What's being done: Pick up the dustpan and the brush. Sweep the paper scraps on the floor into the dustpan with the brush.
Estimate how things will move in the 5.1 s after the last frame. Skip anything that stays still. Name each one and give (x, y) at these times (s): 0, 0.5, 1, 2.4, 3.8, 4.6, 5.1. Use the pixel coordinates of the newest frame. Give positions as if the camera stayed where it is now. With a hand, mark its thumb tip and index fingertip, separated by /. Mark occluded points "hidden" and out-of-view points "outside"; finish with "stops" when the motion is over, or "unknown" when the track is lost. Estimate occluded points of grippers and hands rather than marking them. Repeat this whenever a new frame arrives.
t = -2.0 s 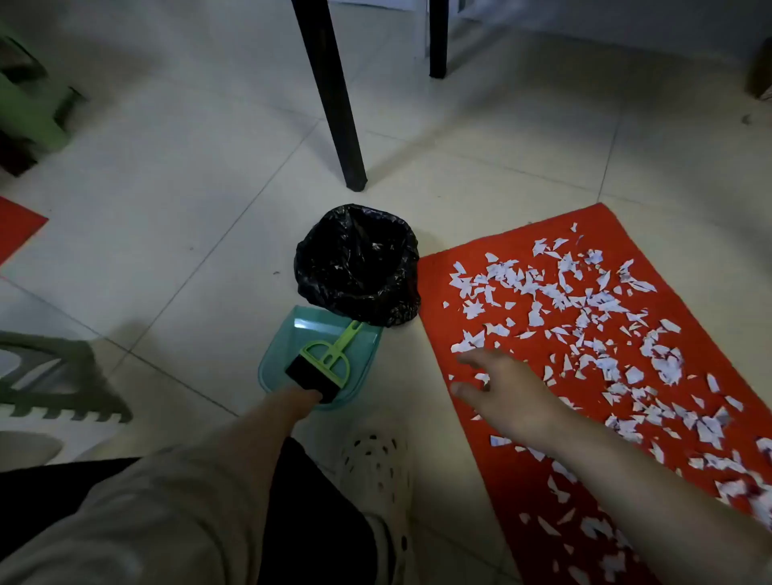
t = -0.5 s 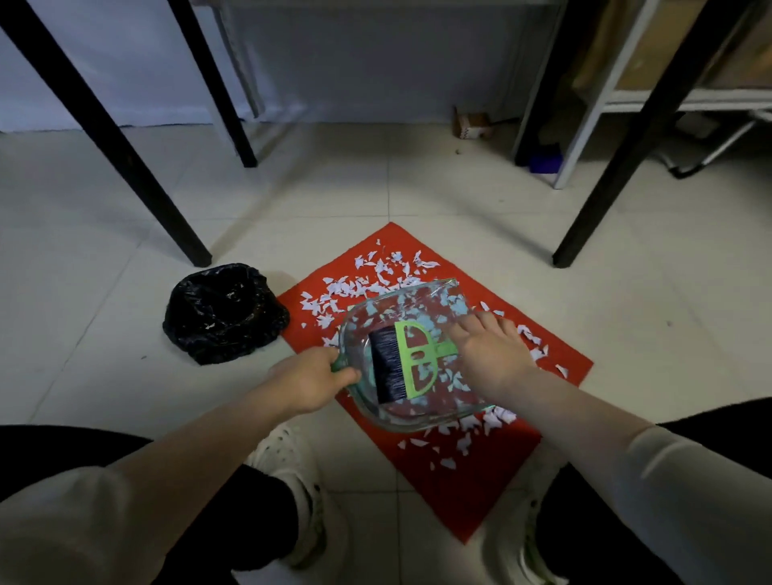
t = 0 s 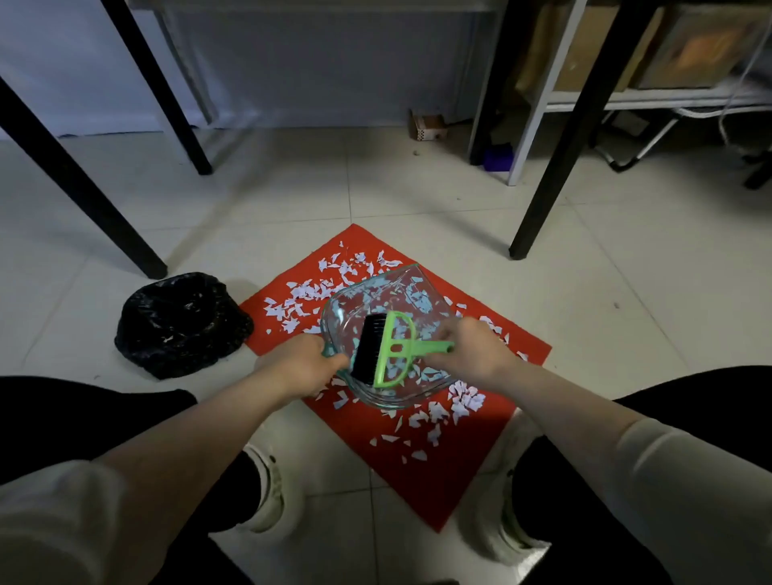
translucent teal dustpan: (388, 338) (397, 315) (377, 338) (383, 333) (357, 357) (355, 363) (352, 366)
small green hand brush: (391, 349) (445, 308) (487, 383) (488, 393) (468, 412) (438, 409) (424, 439)
left hand: (353, 353)/(329, 371) (378, 334)/(370, 344) (355, 356)/(352, 370) (367, 352)/(369, 366) (347, 379)/(348, 388) (343, 382)/(346, 391) (341, 385)/(342, 396)
right hand: (423, 354)/(433, 346) (483, 285)/(465, 287) (513, 366)/(504, 374) (491, 375)/(493, 386) (478, 382)/(477, 392) (450, 395)/(447, 396) (429, 420)/(431, 426)

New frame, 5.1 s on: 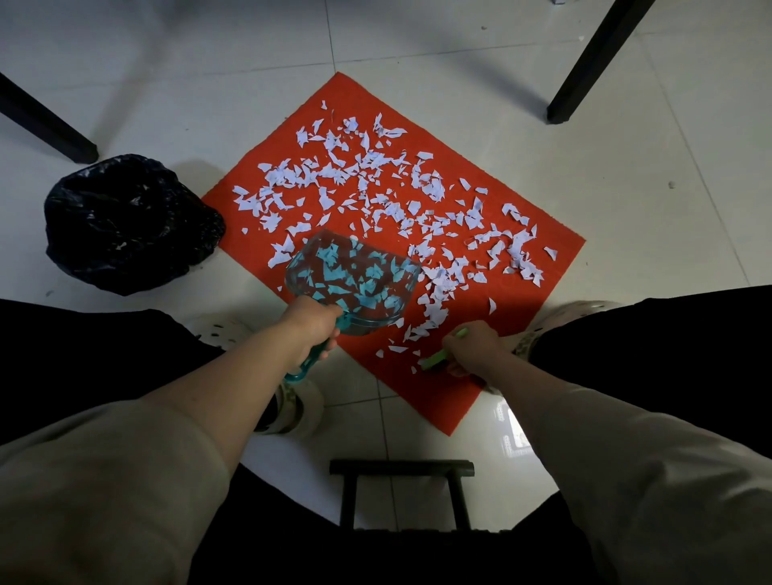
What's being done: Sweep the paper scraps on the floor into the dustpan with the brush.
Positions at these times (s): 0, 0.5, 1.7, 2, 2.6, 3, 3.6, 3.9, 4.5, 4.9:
translucent teal dustpan: (351, 283) (349, 283) (341, 282) (339, 281) (335, 279) stops
small green hand brush: (437, 357) (427, 365) (419, 338) (414, 332) (404, 336) (400, 339) (409, 310) (406, 333) (415, 305) (406, 314)
right hand: (443, 338)/(445, 342) (428, 345)/(438, 350) (424, 320)/(441, 334) (421, 322)/(425, 325) (410, 323)/(417, 324) (404, 335)/(412, 334) (413, 311)/(418, 311) (410, 333)/(410, 330) (422, 308)/(426, 305) (415, 315)/(417, 313)

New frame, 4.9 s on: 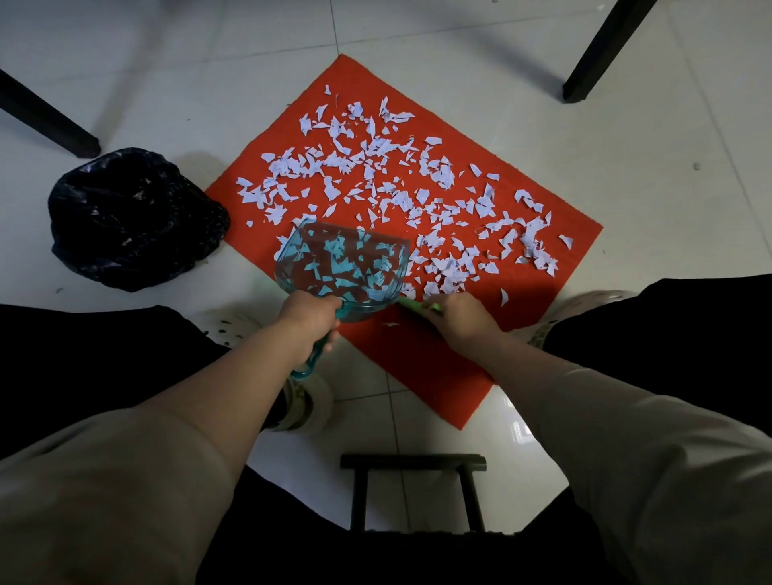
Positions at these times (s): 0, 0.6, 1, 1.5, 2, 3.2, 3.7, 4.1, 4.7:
translucent teal dustpan: (340, 270) (343, 268) (342, 270) (351, 267) (382, 259) (404, 247) (431, 225) stops
small green hand brush: (416, 308) (422, 302) (419, 300) (432, 298) (529, 307) (522, 285) (565, 276) (544, 257) (563, 260)
left hand: (338, 300)/(340, 310) (340, 299)/(343, 306) (339, 301)/(342, 308) (349, 295)/(352, 303) (379, 291)/(382, 300) (402, 277)/(402, 287) (428, 254)/(425, 267) stops
right hand: (425, 309)/(427, 306) (421, 299)/(429, 299) (421, 301)/(423, 299) (433, 284)/(442, 299) (553, 279)/(546, 286) (547, 265)/(536, 277) (586, 266)/(581, 269) (570, 245)/(559, 253) (586, 245)/(570, 254)

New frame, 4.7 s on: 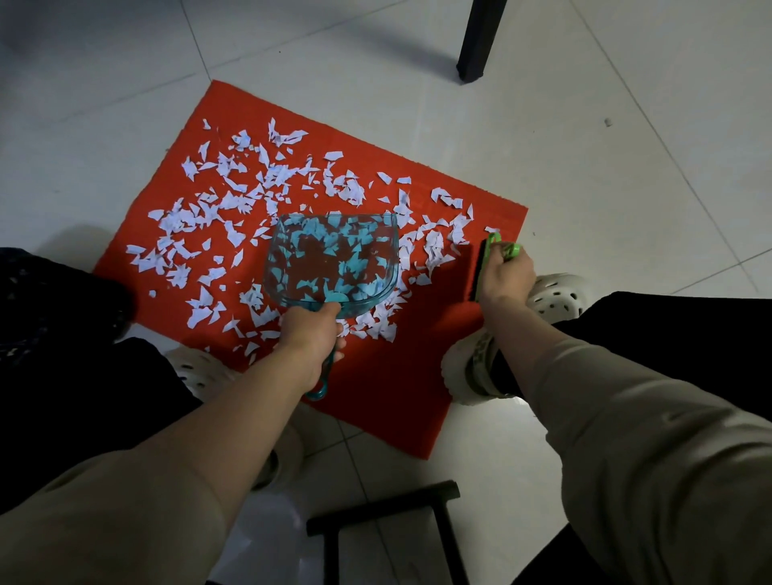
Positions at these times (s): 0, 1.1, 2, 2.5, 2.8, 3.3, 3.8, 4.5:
translucent teal dustpan: (332, 265) (334, 262) (327, 262) (321, 263) (320, 262) (321, 263) (336, 239) (330, 239)
small green hand brush: (485, 264) (461, 235) (451, 249) (445, 256) (422, 271) (428, 270) (490, 212) (477, 210)
left hand: (335, 301)/(339, 308) (336, 299)/(339, 308) (328, 297)/(333, 306) (325, 297)/(326, 303) (323, 296)/(326, 302) (324, 297)/(326, 303) (337, 277)/(341, 287) (333, 277)/(341, 289)
right hand: (503, 244)/(492, 255) (473, 237)/(468, 235) (453, 249)/(452, 252) (449, 257)/(450, 257) (431, 259)/(428, 257) (439, 259)/(436, 258) (498, 218)/(495, 216) (483, 214)/(480, 214)

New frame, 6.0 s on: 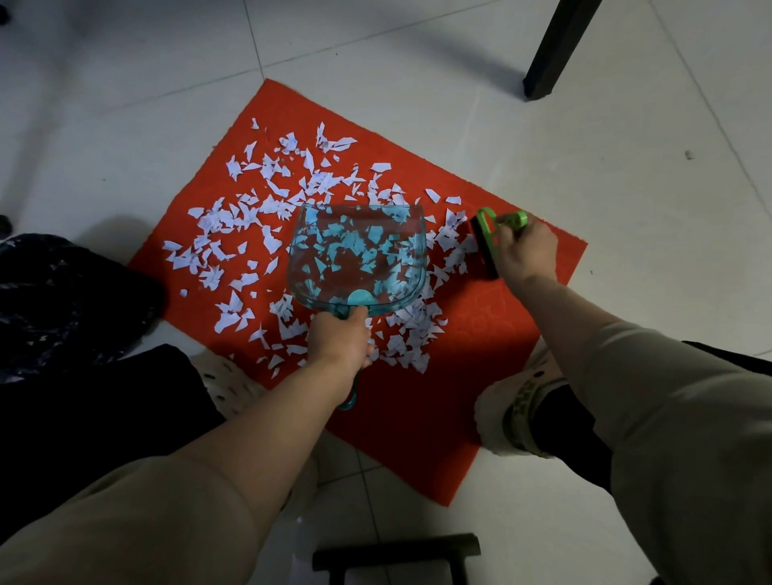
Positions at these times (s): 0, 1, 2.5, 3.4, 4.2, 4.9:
translucent teal dustpan: (358, 261) (345, 264) (323, 271) (159, 275) (209, 129) (292, 185)
small green hand brush: (489, 240) (455, 265) (445, 299) (431, 302) (416, 157) (469, 187)
left hand: (361, 304)/(365, 317) (348, 307)/(353, 318) (328, 311)/(334, 321) (188, 335)/(207, 354) (182, 170)/(187, 200) (289, 238)/(295, 261)
right hand: (508, 226)/(501, 223) (474, 246)/(464, 247) (453, 285)/(451, 282) (426, 242)/(424, 261) (396, 111)/(396, 131) (477, 180)/(474, 178)

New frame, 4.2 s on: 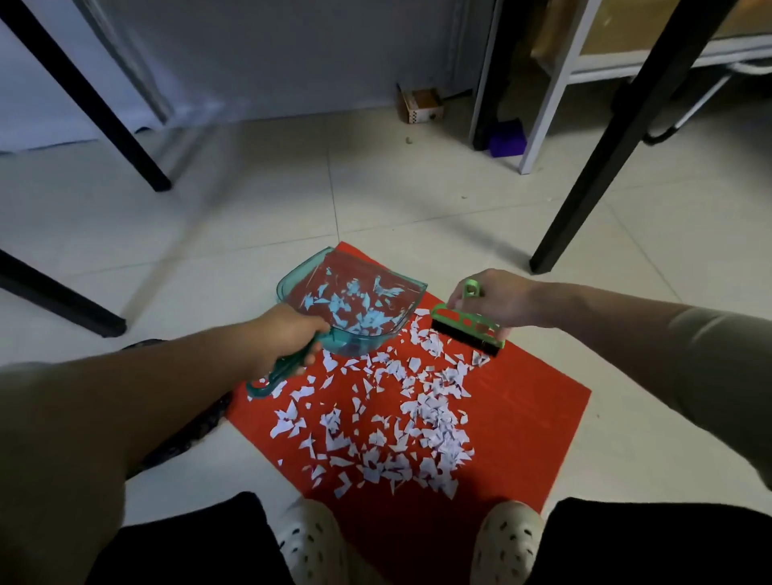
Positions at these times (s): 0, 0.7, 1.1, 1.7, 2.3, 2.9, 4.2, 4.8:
translucent teal dustpan: (347, 304) (368, 328) (372, 345) (366, 348) (356, 351) (354, 351) (337, 345) (330, 348)
small green hand brush: (467, 328) (494, 339) (467, 348) (458, 349) (452, 345) (462, 348) (431, 320) (419, 317)
left hand: (326, 325)/(325, 343) (361, 365)/(363, 384) (365, 381)/(368, 398) (362, 385)/(366, 400) (355, 389)/(360, 402) (352, 388)/(358, 404) (339, 380)/(344, 395) (332, 384)/(337, 395)
right hand: (457, 302)/(454, 311) (500, 335)/(497, 333) (477, 347)/(471, 346) (470, 351)/(462, 348) (463, 342)/(456, 340) (468, 350)/(464, 346) (442, 322)/(436, 314) (430, 314)/(425, 311)

